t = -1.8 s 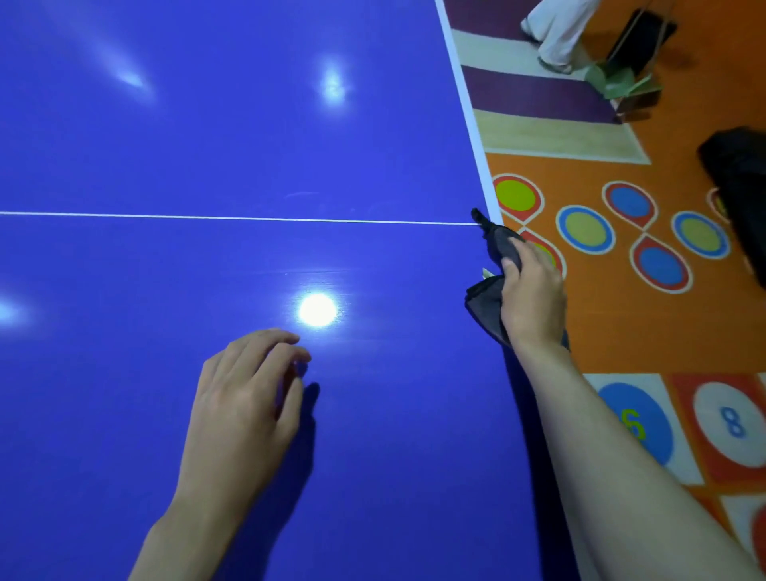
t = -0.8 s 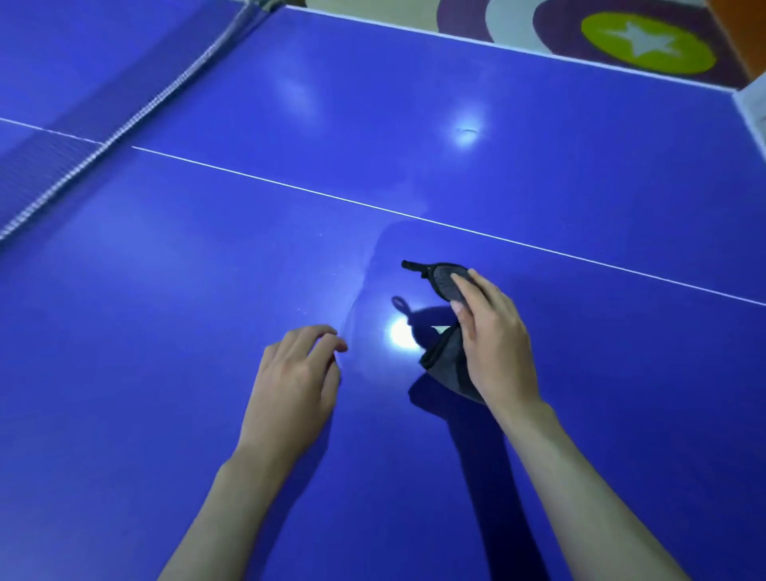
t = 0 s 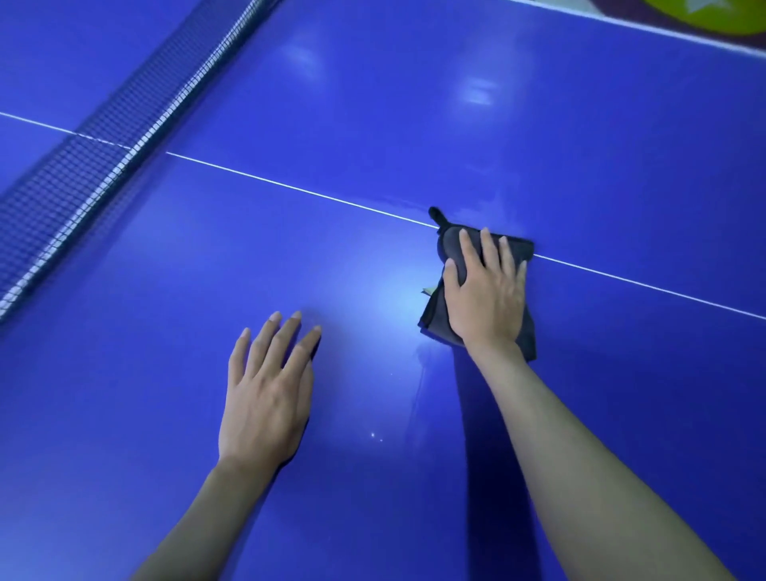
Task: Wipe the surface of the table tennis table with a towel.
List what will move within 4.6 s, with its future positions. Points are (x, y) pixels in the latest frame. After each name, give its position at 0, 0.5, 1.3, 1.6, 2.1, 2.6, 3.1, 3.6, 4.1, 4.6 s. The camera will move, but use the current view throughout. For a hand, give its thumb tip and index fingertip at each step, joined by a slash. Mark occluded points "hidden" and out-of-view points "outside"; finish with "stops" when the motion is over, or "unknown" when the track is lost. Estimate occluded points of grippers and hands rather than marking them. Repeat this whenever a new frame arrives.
dark gray folded towel: (481, 289) (428, 362) (418, 338) (433, 268) (355, 398) (331, 389) (382, 245) (287, 361) (215, 436) (323, 244)
left hand: (294, 364)/(304, 331) (296, 364)/(306, 333) (300, 369)/(310, 322) (312, 366)/(317, 325) (279, 359)/(291, 323) (207, 333)/(222, 307) (218, 331)/(227, 301) (206, 329)/(224, 289) (117, 322)/(139, 292) (136, 329)/(141, 284)
right hand: (453, 263)/(469, 235) (401, 331)/(420, 298) (395, 304)/(415, 275) (408, 242)/(422, 217) (329, 365)/(352, 328) (308, 352)/(334, 316) (359, 217)/(375, 194) (265, 332)/(290, 298) (194, 398)/(226, 355) (302, 218)/(320, 192)

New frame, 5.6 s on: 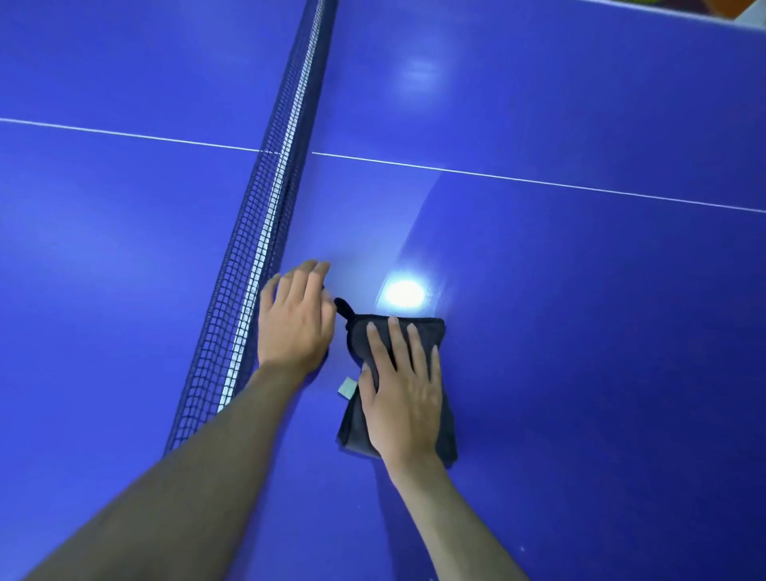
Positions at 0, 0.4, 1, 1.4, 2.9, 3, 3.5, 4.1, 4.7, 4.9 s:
dark gray folded towel: (396, 387) (418, 261) (418, 207) (364, 318) (317, 322) (312, 348) (328, 220) (315, 242) (281, 463) (275, 568)
left hand: (319, 295)/(319, 271) (320, 298)/(313, 275) (321, 297)/(318, 279) (305, 281)/(316, 261) (235, 294)/(248, 272) (232, 298)/(243, 269) (226, 301)/(237, 260) (242, 290)/(247, 262) (190, 458)/(204, 390) (165, 527)/(184, 452)
right hand: (373, 366)/(381, 328) (396, 242)/(405, 214) (397, 191)/(404, 169) (337, 298)/(341, 268) (289, 304)/(296, 273) (282, 330)/(288, 293) (301, 203)/(306, 178) (284, 230)/(288, 203) (234, 459)/(237, 414) (219, 567)/(218, 513)

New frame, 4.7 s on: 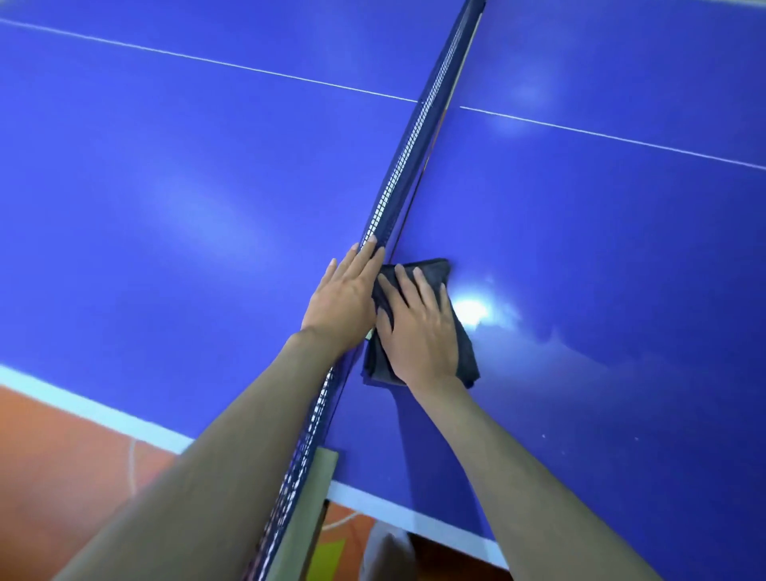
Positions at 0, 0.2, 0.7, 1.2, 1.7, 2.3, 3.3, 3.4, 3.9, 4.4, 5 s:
dark gray folded towel: (418, 323) (409, 392) (399, 494) (490, 299) (496, 393) (535, 459) (620, 528) outside (658, 406) (677, 383) outside
left hand: (357, 293)/(376, 244) (338, 330)/(361, 278) (326, 367)/(348, 319) (359, 358)/(364, 314) (388, 370)/(401, 335) (448, 415)/(462, 384) (518, 485)/(529, 454) (533, 510)/(546, 479) (554, 436)/(566, 411) (581, 437)/(596, 417) (692, 551)/(682, 520)
right hand: (383, 308)/(388, 278) (369, 375)/(370, 340) (360, 468)/(366, 421) (467, 274)/(477, 250) (471, 366)/(487, 332) (510, 420)/(528, 381) (590, 490)/(606, 446) (596, 550)/(618, 501) (635, 367)/(649, 339) (651, 349)/(665, 322) (728, 546)/(735, 497)

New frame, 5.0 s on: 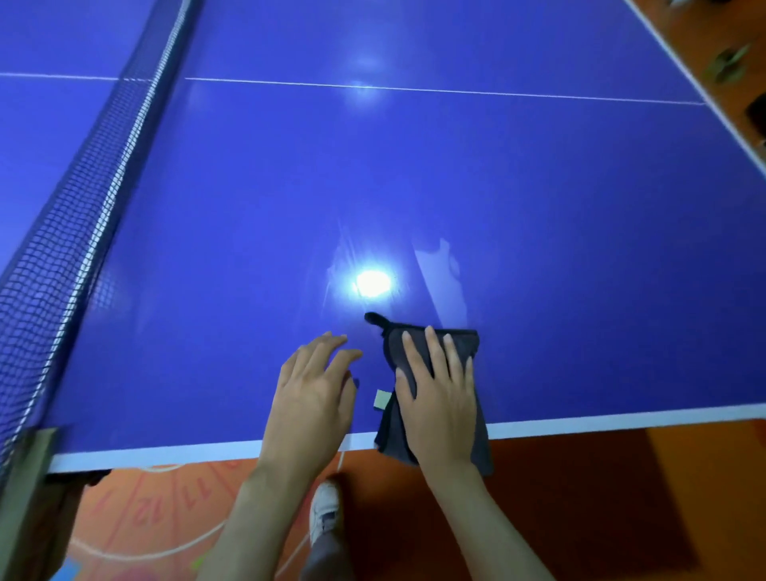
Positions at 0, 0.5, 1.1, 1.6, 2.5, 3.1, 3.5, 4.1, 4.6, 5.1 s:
dark gray folded towel: (432, 397) (442, 244) (481, 364) (479, 410) (114, 409) (165, 357) (327, 345) (534, 351) (480, 298) (308, 287)
left hand: (345, 378)/(353, 361) (359, 310)/(370, 305) (378, 379)/(383, 370) (323, 403)/(328, 388) outside (61, 404)/(82, 370) (221, 369)/(231, 348) (420, 341)/(424, 328) (362, 324)/(365, 311) (193, 293)/(204, 280)
right hand: (404, 370)/(415, 335) (418, 222)/(427, 201) (453, 342)/(459, 312) (449, 386)/(461, 350) (61, 396)/(80, 349) (125, 340)/(133, 311) (299, 326)/(303, 294) (504, 327)/(508, 298) (454, 275)/(460, 249) (282, 269)/(289, 239)

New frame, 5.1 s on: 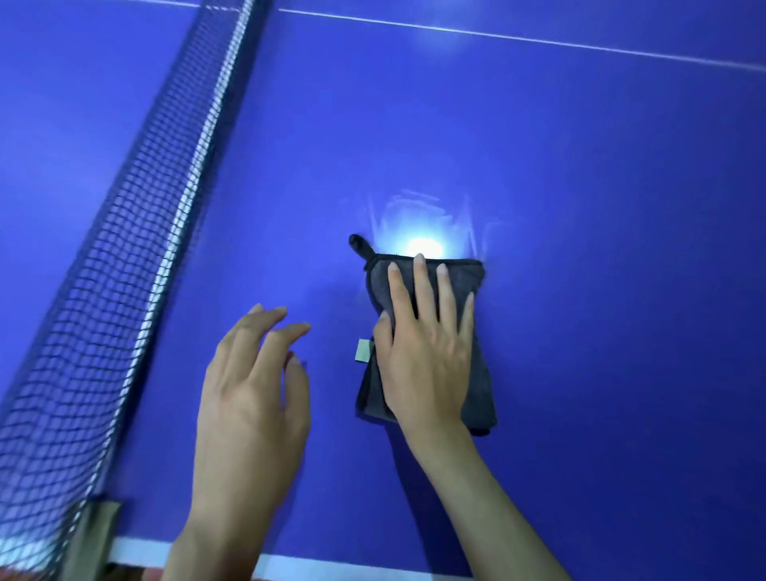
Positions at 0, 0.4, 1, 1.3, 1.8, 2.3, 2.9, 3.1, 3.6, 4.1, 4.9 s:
dark gray folded towel: (425, 341) (238, 332) (260, 251) (365, 255) (585, 274) (711, 274) (530, 192) (436, 184) (247, 173) (329, 123) (622, 159)
left hand: (287, 358)/(299, 332) (100, 308)/(119, 277) (150, 300)/(165, 272) (272, 285)/(283, 260) (504, 272)/(518, 244) (591, 261)/(596, 237) (422, 227)/(425, 192) (320, 200)/(322, 170) (140, 176)/(146, 150) (225, 161)/(228, 132) (522, 165)/(529, 148)
right hand: (393, 311)/(404, 267) (194, 305)/(211, 259) (231, 234)/(229, 194) (343, 232)/(342, 192) (564, 249)/(565, 211) (680, 248)/(684, 208) (505, 165)/(510, 132) (408, 160)/(412, 124) (211, 150)/(216, 110) (306, 94)/(309, 68) (608, 130)/(610, 106)

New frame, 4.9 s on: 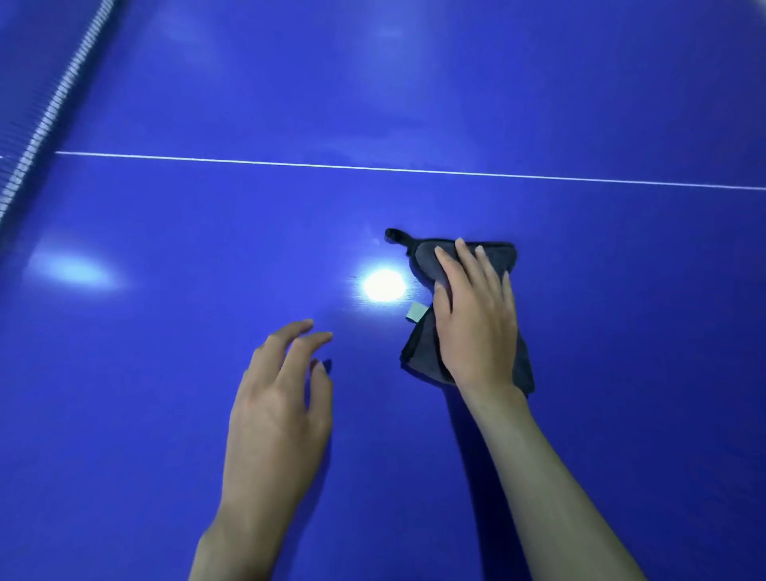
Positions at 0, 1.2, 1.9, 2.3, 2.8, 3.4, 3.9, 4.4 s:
dark gray folded towel: (466, 315) (365, 223) (64, 217) (7, 315) outside outside outside hidden
left hand: (315, 369)/(326, 344) (184, 316)/(200, 290) outside outside outside unknown
right hand: (445, 284)/(448, 252) (336, 198)/(339, 167) (17, 204)/(4, 178) outside outside outside outside unknown

